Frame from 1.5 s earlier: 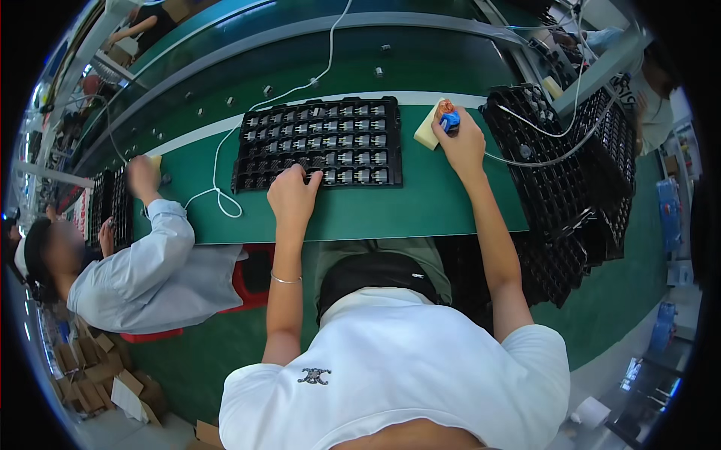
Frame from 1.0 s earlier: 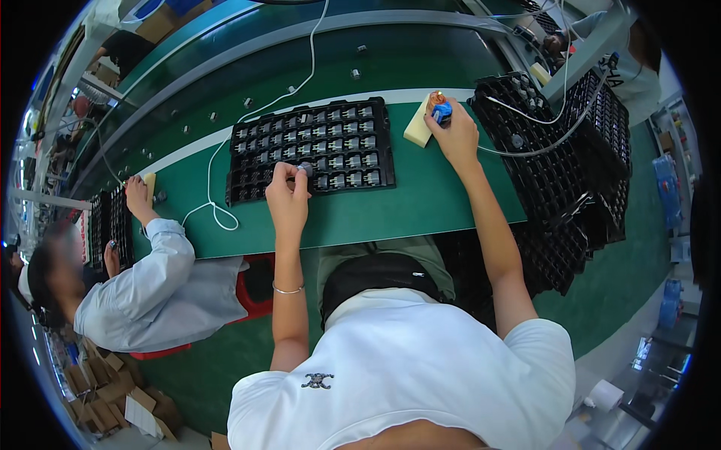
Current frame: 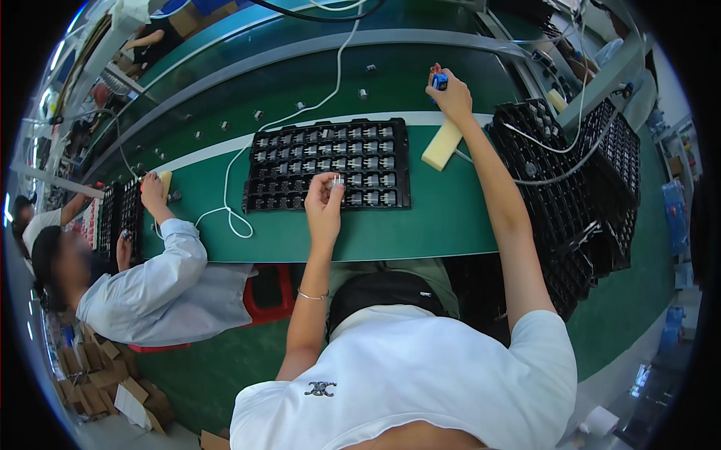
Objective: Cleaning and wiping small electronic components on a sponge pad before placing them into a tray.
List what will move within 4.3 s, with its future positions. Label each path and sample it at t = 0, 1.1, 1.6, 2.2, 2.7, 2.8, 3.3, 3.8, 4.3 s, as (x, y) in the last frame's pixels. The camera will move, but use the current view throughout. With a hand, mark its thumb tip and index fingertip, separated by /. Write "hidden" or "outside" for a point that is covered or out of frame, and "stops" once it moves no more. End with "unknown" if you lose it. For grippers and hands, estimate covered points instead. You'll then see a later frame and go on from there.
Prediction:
blue and orange handheld tool: (439, 80) (401, 174) (455, 136) (453, 132) (452, 133) (452, 134) (453, 130) (443, 98) (415, 70)
small grey plug component: (337, 183) (381, 191) hidden hidden hidden hidden hidden hidden hidden
small grey plug component: hidden hidden hidden (336, 197) (335, 193) (335, 186) (386, 129) (393, 140) (393, 130)
left hand: (339, 184)/(338, 176) (381, 189)/(371, 184) (353, 198)/(332, 201) (339, 197)/(328, 199) (342, 193)/(326, 195) (344, 188)/(328, 187) (382, 129)/(382, 127) (388, 133)/(390, 135) (386, 125)/(389, 130)
right hand: (428, 88)/(440, 75) (396, 168)/(384, 167) (443, 142)/(458, 127) (441, 138)/(455, 125) (440, 139)/(454, 126) (441, 140)/(455, 126) (443, 137)/(457, 124) (436, 104)/(445, 92) (408, 74)/(416, 67)

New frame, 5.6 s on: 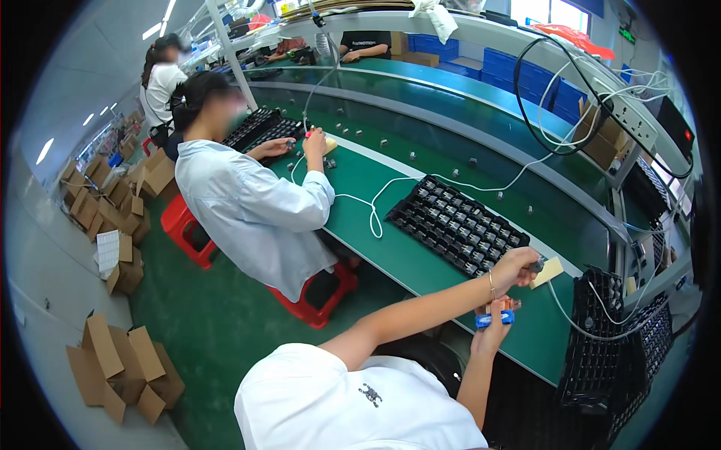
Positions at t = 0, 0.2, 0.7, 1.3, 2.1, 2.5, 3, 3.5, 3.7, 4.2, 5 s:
blue and orange handheld tool: (496, 315) (520, 321) (557, 272) (557, 278) (540, 276) (535, 270) (532, 264) (535, 270) (535, 267) stops
small grey plug component: (539, 264) (529, 261) (530, 256) (521, 270) (523, 274) (518, 268) (517, 260) (522, 267) stops
left hand: (536, 254)/(537, 263) (532, 257)/(530, 259) (527, 256)/(531, 258) (520, 267)/(522, 269) (519, 275)/(525, 272) (516, 270)/(519, 264) (517, 259)/(517, 256) (521, 267)/(522, 263) stops
right hand: (498, 303)/(504, 298) (520, 304)/(526, 303) (568, 255)/(555, 251) (573, 263)/(553, 259) (554, 260)/(535, 259) (531, 258)/(530, 256) (532, 257)/(531, 256) (544, 259)/(534, 254) stops

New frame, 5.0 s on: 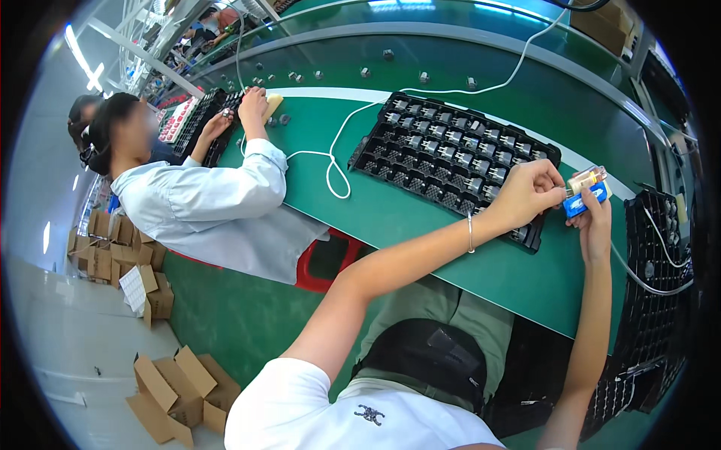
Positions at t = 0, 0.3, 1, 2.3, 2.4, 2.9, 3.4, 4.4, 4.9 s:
blue and orange handheld tool: (586, 192) (593, 197) (581, 191) (613, 194) (613, 194) (611, 191) (608, 172) (582, 182) (582, 206)
small grey plug component: (562, 193) (570, 198) (576, 198) hidden hidden hidden hidden (574, 127) (574, 127)
small grey plug component: hidden hidden hidden hidden hidden (536, 153) (526, 153) (553, 182) (560, 202)
left hand: (564, 194)/(559, 190) (567, 194)/(563, 190) (560, 193)/(557, 185) (466, 153)/(450, 148) (467, 147)/(452, 144) (532, 140)/(533, 151) (523, 140)/(533, 144) (553, 186)/(546, 178) (561, 208)/(554, 201)
right hand: (587, 186)/(577, 177) (592, 189)/(583, 178) (584, 186)/(574, 187) (600, 192)/(615, 185) (599, 193)/(613, 185) (597, 192)/(611, 185) (597, 172)/(610, 167) (578, 171)/(576, 163) (577, 199)/(571, 188)

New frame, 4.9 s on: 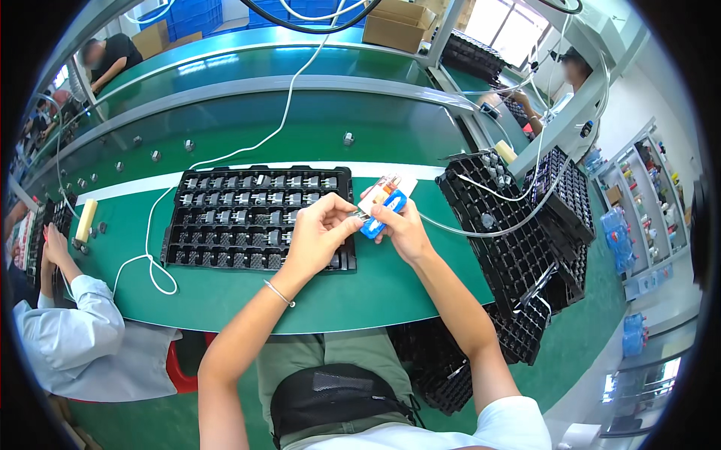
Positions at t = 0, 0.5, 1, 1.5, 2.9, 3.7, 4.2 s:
blue and orange handheld tool: (381, 208) (386, 200) (395, 197) (414, 184) (391, 126) (390, 206) (385, 213)
small grey plug component: (355, 216) (359, 206) (373, 206) hidden hidden (326, 143) (326, 143)
small grey plug component: hidden hidden hidden (278, 199) (325, 192) (362, 222) (361, 226)
left hand: (360, 220)/(351, 217) (362, 211)/(352, 211) (348, 210)/(325, 207) (285, 201)/(266, 200) (330, 187)/(327, 185) (366, 230)/(359, 220) (367, 231)/(356, 224)
right hand: (372, 205)/(364, 198) (379, 195)/(370, 192) (391, 196)/(382, 190) (400, 194)/(412, 179) (379, 136)/(391, 123) (389, 196)/(377, 192) (382, 203)/(368, 201)

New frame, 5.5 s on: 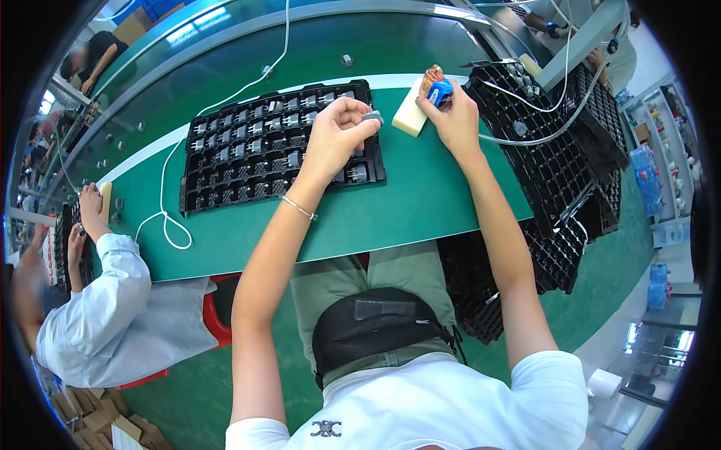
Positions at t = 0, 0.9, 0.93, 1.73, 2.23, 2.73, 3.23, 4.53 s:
blue and orange handheld tool: (437, 89) (394, 41) (396, 39) (410, 114) (455, 91) (440, 87) (436, 85) (431, 87)
small grey plug component: (372, 118) (370, 113) (370, 113) (387, 128) (440, 107) hidden hidden hidden
small grey plug component: hidden hidden hidden hidden hidden (288, 149) (364, 121) (362, 117)
left hand: (378, 121)/(369, 115) (375, 121)/(376, 108) (375, 120)/(376, 108) (391, 140)/(377, 130) (308, 149)/(282, 149) (292, 149)/(274, 145) (369, 126)/(362, 119) (368, 118)/(364, 119)
right hand: (421, 99)/(436, 87) (385, 49)/(396, 37) (385, 49)/(395, 37) (405, 105)/(394, 103) (440, 87)/(453, 80) (424, 93)/(437, 80) (420, 92)/(432, 81) (415, 96)/(427, 87)

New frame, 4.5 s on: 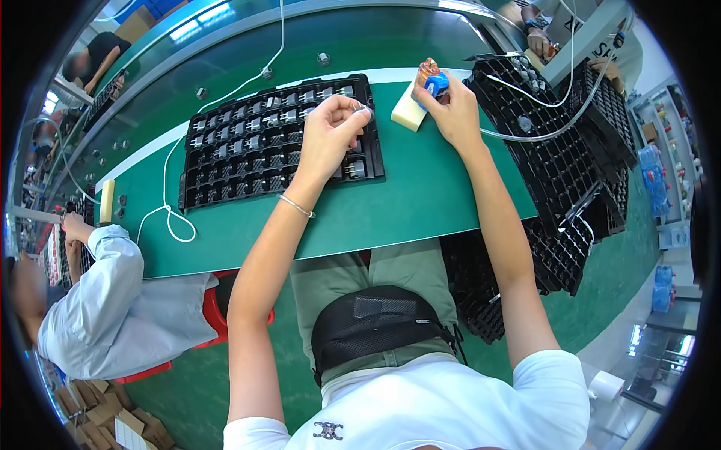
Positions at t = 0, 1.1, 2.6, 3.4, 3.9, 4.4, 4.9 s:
blue and orange handheld tool: (434, 81) (432, 80) (434, 80) (432, 82) (432, 55) (432, 76) (437, 68)
right hand: (417, 90)/(430, 82) (417, 92)/(434, 81) (420, 90)/(435, 84) (416, 93)/(441, 93) (419, 69)/(434, 68) (420, 95)/(438, 91) (424, 84)/(442, 82)

